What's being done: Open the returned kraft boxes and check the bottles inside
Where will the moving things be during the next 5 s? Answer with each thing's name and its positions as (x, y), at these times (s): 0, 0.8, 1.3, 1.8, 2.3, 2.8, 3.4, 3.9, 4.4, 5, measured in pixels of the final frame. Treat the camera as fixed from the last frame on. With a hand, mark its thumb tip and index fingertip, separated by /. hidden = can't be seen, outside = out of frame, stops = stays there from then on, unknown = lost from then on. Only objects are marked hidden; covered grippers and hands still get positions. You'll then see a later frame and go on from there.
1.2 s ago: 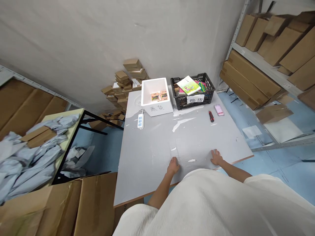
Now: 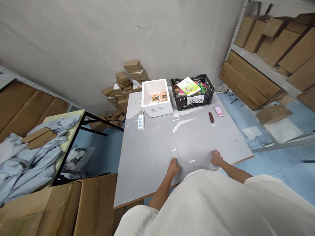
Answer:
left hand: (178, 167)/(175, 158) (178, 167)/(176, 158) (178, 167)/(176, 158) (178, 167)/(176, 158) (177, 166)/(175, 157) (174, 155)/(172, 148) (172, 167)/(165, 161) (156, 211)/(144, 209) outside outside
right hand: (211, 160)/(212, 151) (211, 160)/(212, 151) (212, 160)/(212, 151) (212, 160)/(212, 151) (211, 159)/(212, 151) (203, 147)/(204, 141) (188, 147)/(184, 141) (168, 174)/(161, 171) outside outside

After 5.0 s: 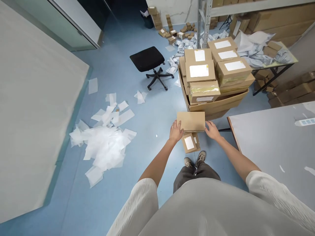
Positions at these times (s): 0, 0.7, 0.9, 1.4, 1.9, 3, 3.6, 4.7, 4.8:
large taped kraft box: (191, 121) (191, 122) (190, 121) (215, 120) (270, 147) (291, 170) (299, 171) (298, 175) (298, 175)
left hand: (182, 129)/(180, 121) (184, 128)/(181, 120) (183, 129)/(181, 121) (204, 129)/(203, 118) (262, 152)/(264, 139) (296, 165)/(300, 155) (288, 163)/(288, 149) (189, 133)/(186, 124) (187, 133)/(184, 124)
right hand: (205, 128)/(205, 121) (198, 126)/(201, 120) (198, 126)/(202, 120) (224, 130)/(230, 124) (287, 167)/(295, 162) outside (311, 177)/(312, 170) (208, 132)/(208, 126) (205, 131)/(205, 126)

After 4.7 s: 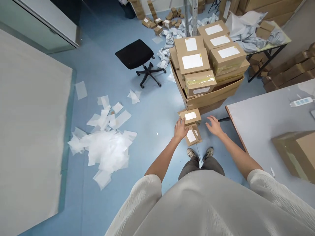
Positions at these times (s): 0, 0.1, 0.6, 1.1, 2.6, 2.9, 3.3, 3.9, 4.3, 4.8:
small square kraft box with white label: (190, 136) (190, 136) (190, 135) (195, 132) (263, 126) stops
right hand: (207, 123)/(206, 118) (204, 123)/(203, 118) (193, 133)/(193, 130) (199, 134)/(200, 130) (261, 132)/(265, 129) unknown

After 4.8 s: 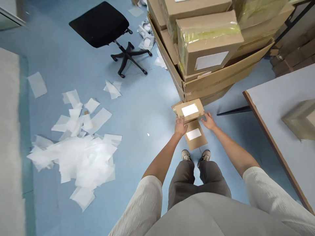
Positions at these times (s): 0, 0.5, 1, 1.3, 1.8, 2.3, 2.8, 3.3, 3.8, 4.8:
small square kraft box with white label: (303, 121) (303, 121) (303, 121) (303, 121) (303, 121) (303, 121) (303, 121) (303, 121) (303, 121) (303, 85)
medium rectangular kraft box with white label: (190, 111) (191, 112) (211, 114) (247, 114) outside outside outside outside outside outside
left hand: (188, 124)/(183, 116) (188, 124)/(184, 116) (202, 132)/(199, 119) (229, 135)/(229, 116) (300, 173)/(306, 151) outside (306, 169)/outside (297, 146)/outside (293, 123)/outside (292, 97)/(301, 87)
right hand: (200, 120)/(202, 112) (199, 118)/(202, 111) (221, 127)/(224, 117) (258, 136)/(262, 123) outside outside outside outside outside (293, 131)/(310, 122)

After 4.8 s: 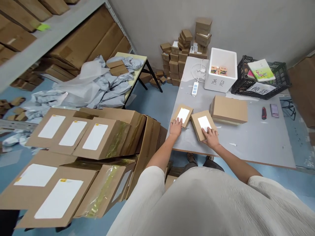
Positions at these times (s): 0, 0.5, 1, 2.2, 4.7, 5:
large taped kraft box: (229, 110) (229, 110) (228, 110) (229, 118) stops
small square kraft box with white label: (182, 116) (180, 112) stops
medium rectangular kraft box with white label: (204, 125) (198, 112) stops
left hand: (184, 127)/(183, 118) (181, 125)/(182, 116) (211, 116)/(212, 109) (221, 117)/(217, 119) (225, 110)/(221, 109) (223, 120)/(220, 115)
right hand: (201, 140)/(202, 129) (193, 124)/(194, 117) (221, 117)/(221, 112) unknown

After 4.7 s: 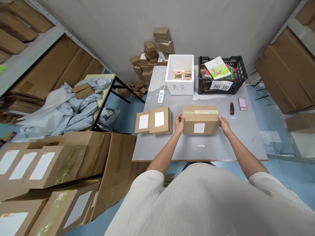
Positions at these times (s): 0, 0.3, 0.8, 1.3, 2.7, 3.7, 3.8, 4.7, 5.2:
large taped kraft box: (200, 120) (200, 122) (201, 122) (190, 119) (199, 116) (183, 120) (185, 120) (197, 121) (197, 121)
left hand: (183, 116)/(181, 114) (184, 126)/(182, 120) (203, 128)/(198, 119) (185, 125)/(180, 117) (211, 122)/(207, 111) (186, 123)/(184, 113) (187, 122)/(185, 112) (191, 128)/(184, 118) (196, 126)/(197, 118)
right hand: (219, 116)/(216, 116) (218, 123)/(218, 121) (221, 122)/(216, 123) (208, 121)/(206, 121) (215, 115)/(212, 114) (202, 120)/(202, 119) (205, 118)/(206, 117) (212, 125)/(215, 119) (222, 120)/(222, 119)

